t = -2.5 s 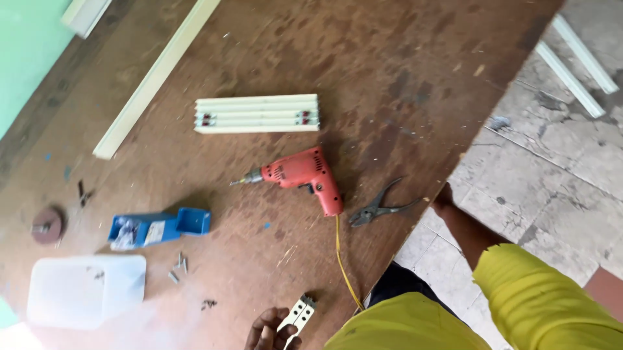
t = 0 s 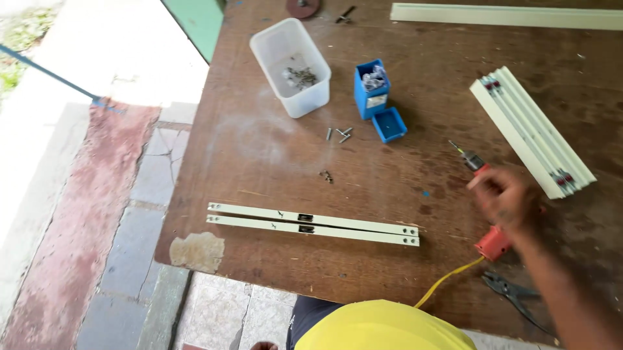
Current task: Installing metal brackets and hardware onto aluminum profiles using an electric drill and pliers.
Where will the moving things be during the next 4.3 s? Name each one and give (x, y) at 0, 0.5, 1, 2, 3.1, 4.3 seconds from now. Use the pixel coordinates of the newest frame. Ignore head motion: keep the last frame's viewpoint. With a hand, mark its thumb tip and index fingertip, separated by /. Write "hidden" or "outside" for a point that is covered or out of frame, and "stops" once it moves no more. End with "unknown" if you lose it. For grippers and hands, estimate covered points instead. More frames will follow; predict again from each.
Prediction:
cream aluminum profile with lock slot and end holes: (311, 229) (311, 229) (297, 248) (292, 249) (291, 251) (297, 255)
right hand: (476, 184)/(479, 185) (398, 252)/(404, 242) (383, 245)/(381, 235) (330, 178)/(330, 179) (327, 180)/(326, 178) (306, 89)/(303, 76)

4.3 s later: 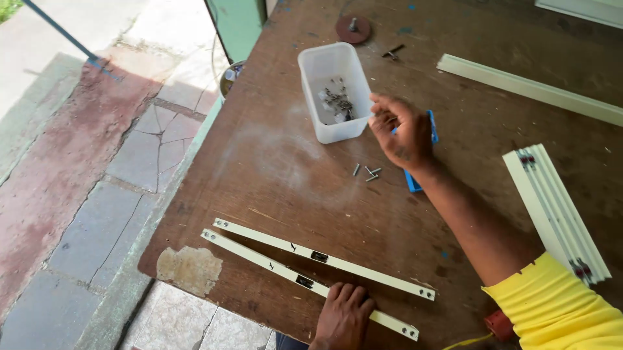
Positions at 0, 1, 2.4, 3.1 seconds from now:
cream aluminum profile with lock slot and end holes: (310, 284) outside outside outside
left hand: (366, 314)/(368, 303) (371, 326)/(368, 318) (370, 344)/(370, 316) (368, 345)/(368, 322)
right hand: (371, 118)/(370, 102) (422, 230)/(420, 226) (423, 330)/(422, 323) (419, 330)/(417, 313)

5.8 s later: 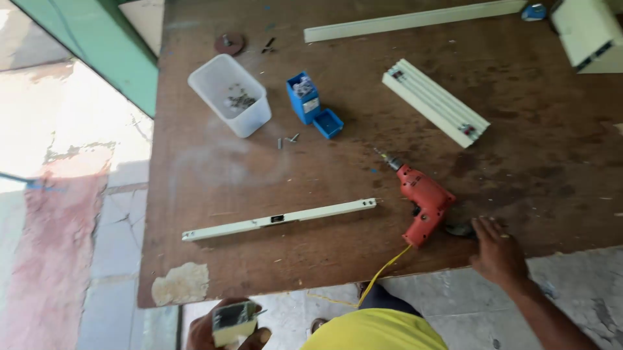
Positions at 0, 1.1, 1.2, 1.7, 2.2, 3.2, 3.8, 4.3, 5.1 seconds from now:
cream aluminum profile with lock slot and end holes: (235, 324) outside outside outside outside outside outside outside outside
dark metal pliers: (462, 230) (362, 331) (364, 341) outside outside (361, 347) (368, 335) (351, 348) (346, 346)
left hand: outside/(263, 339) outside outside outside outside (305, 327)/(296, 341) (290, 328)/(282, 339) (288, 323)/(278, 341) (306, 341)/(288, 349)
right hand: (475, 252)/(476, 217) (395, 317)/(356, 267) (394, 319)/(355, 269) (389, 338)/(365, 302) (392, 335)/(377, 307) (390, 318)/(373, 293) (389, 316)/(363, 276) (364, 319)/(353, 296) (362, 314)/(351, 292)

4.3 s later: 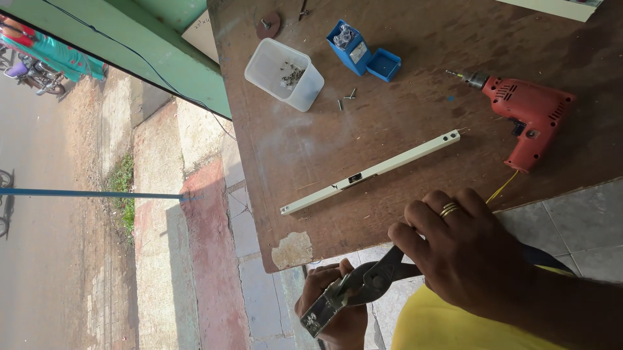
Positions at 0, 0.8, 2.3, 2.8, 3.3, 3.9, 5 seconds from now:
cream aluminum profile with lock slot and end holes: (324, 306) (330, 314) (282, 174) (237, 222) (306, 223) (316, 240) (322, 237)
dark metal pliers: (385, 274) (380, 271) hidden (402, 173) (382, 172) (397, 157) (398, 194)
left hand: (349, 259)/(343, 275) (365, 273)/(349, 281) (280, 182)/(286, 163) (247, 219)/(265, 219) (316, 237)/(304, 205) (298, 240)/(331, 236) (337, 248)/(317, 235)

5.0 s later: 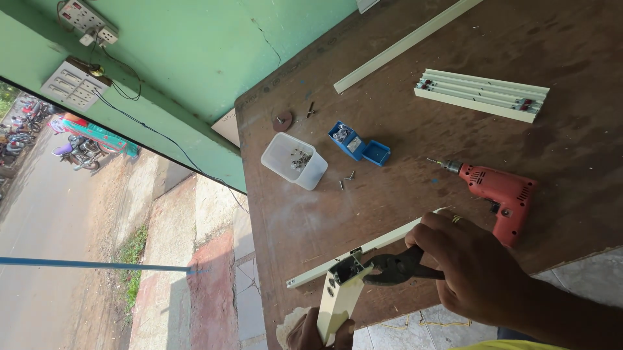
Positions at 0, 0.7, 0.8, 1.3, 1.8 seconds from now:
dark metal pliers: (404, 266) (400, 272) (400, 272) (392, 281) (391, 275)
left hand: (350, 318)/(332, 305) (348, 332)/(343, 300) (346, 331)/(342, 298) (345, 324)/(353, 301) (341, 307)/(346, 289)
right hand: (445, 273)/(415, 243) (445, 270)/(413, 244) (446, 274)/(411, 246) (436, 284)/(402, 259) (438, 282)/(400, 251)

